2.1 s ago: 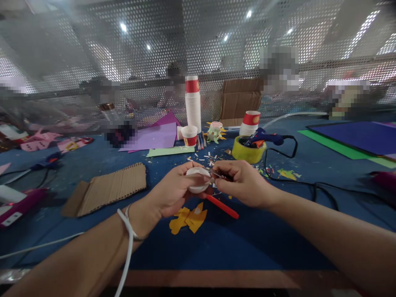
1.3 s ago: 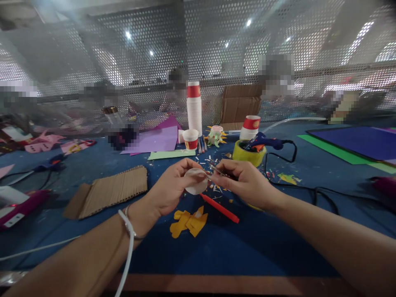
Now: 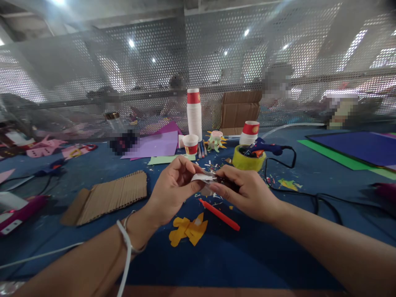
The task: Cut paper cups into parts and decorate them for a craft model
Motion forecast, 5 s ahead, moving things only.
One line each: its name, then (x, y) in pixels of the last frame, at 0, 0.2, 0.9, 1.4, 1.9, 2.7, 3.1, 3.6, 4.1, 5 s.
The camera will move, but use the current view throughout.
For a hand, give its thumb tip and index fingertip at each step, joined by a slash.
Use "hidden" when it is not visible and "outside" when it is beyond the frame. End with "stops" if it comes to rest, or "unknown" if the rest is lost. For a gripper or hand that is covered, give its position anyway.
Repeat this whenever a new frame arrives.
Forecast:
white paper cup base: (203, 179) (204, 180) (203, 184) (203, 187) (204, 183) (206, 187) (206, 184) (207, 180) (207, 179) (199, 173)
small black thread snips: (224, 181) (225, 182) (224, 183) (222, 171) (220, 175) (224, 176) (224, 175) (225, 173) (222, 180) (216, 186)
left hand: (208, 181)/(192, 174) (210, 185)/(190, 172) (210, 184)/(193, 168) (208, 182)/(193, 168) (209, 183)/(197, 173) (206, 179)/(200, 183) (209, 186)/(196, 187) (213, 192)/(199, 191) (211, 191)/(203, 189) (200, 169)/(191, 173)
right hand: (210, 186)/(219, 189) (210, 187)/(219, 189) (209, 185)/(226, 193) (214, 173)/(226, 184) (209, 180)/(217, 183) (211, 178)/(214, 183) (212, 178)/(214, 178) (215, 178)/(217, 178) (210, 184)/(214, 189) (217, 193)/(216, 188)

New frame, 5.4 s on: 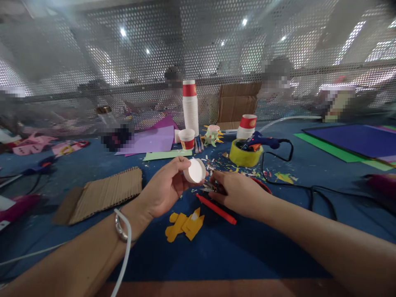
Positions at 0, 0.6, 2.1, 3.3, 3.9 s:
white paper cup base: (195, 171) (194, 170) (184, 188) stops
small black thread snips: (213, 188) (212, 190) (210, 196) stops
left hand: (192, 161)/(189, 165) (192, 162)/(190, 161) (184, 174)/(187, 170) (144, 167)/(146, 163) (213, 147)/(216, 146)
right hand: (214, 192)/(214, 187) (215, 189)/(220, 187) (222, 174)/(226, 180) (224, 175)/(227, 181) (232, 171)/(235, 178)

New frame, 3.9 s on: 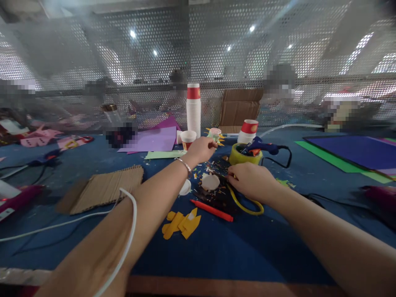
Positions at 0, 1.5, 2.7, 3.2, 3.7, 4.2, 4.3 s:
small brown cardboard piece: hidden (215, 154) hidden hidden (202, 175) stops
left hand: (214, 149)/(217, 149) (215, 159)/(216, 154) (191, 163)/(189, 164) (180, 161)/(176, 155) (208, 185)/(207, 171) (198, 168)/(197, 168) (201, 170)/(201, 167)
right hand: (231, 174)/(233, 181) (232, 174)/(234, 179) (216, 175)/(219, 182) (229, 157)/(226, 158) (206, 176)/(209, 183) (208, 172)/(214, 183) (207, 174)/(215, 185)

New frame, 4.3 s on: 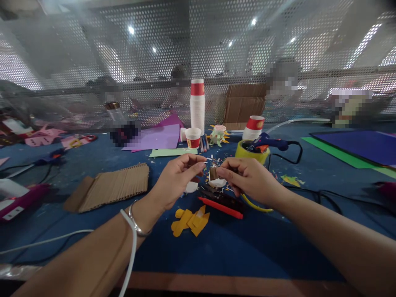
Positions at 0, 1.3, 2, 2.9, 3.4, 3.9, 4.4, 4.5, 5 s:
small black thread snips: (215, 195) (212, 192) (217, 168) (213, 165) (213, 166) (211, 181) (209, 193) (210, 193) (215, 196)
small brown cardboard piece: (213, 172) (195, 162) (203, 165) (207, 167) (209, 170) (211, 171) (189, 153) (191, 157) (200, 165)
left hand: (209, 167)/(208, 164) (202, 162)/(196, 163) (205, 164)/(197, 167) (211, 166)/(201, 171) (213, 170)/(202, 174) (215, 171)/(203, 173) (190, 154)/(188, 153) (193, 157)/(190, 154) (201, 165)/(199, 159)
right hand: (215, 170)/(223, 182) (224, 199)/(222, 195) (224, 176)/(227, 179) (214, 167)/(220, 182) (213, 169)/(220, 183) (217, 164)/(227, 181) (214, 195)/(224, 197) stops

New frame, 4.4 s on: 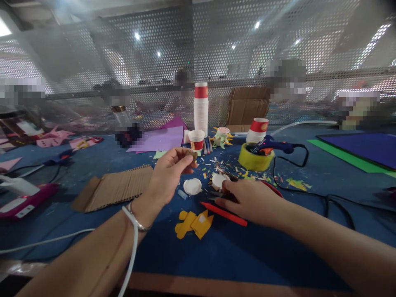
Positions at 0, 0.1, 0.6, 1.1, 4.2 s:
small black thread snips: (213, 195) (214, 195) (221, 199) stops
small brown cardboard piece: (193, 155) (195, 158) (205, 167) (218, 178) (201, 165)
left hand: (195, 156)/(192, 155) (198, 159)/(195, 156) (206, 167)/(203, 160) (221, 179)/(214, 176) (205, 166)/(201, 161)
right hand: (218, 197)/(229, 199) (219, 198)/(228, 199) (220, 198)/(229, 198) (219, 183)/(221, 181) unknown

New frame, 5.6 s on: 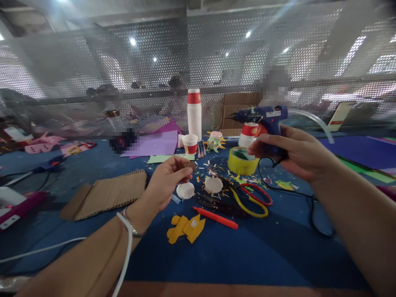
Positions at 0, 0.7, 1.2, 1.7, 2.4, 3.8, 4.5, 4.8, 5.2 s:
blue hot glue gun: (263, 118) (241, 140) (235, 150) (234, 151) (236, 150) hidden (254, 153) stops
right hand: (257, 136)/(259, 138) (237, 160)/(249, 164) (235, 165)/(247, 173) (236, 165)/(248, 173) (236, 164)/(249, 171) (234, 163)/(232, 162) (190, 225)/(188, 224) (193, 227)/(189, 223) (193, 226)/(190, 228)

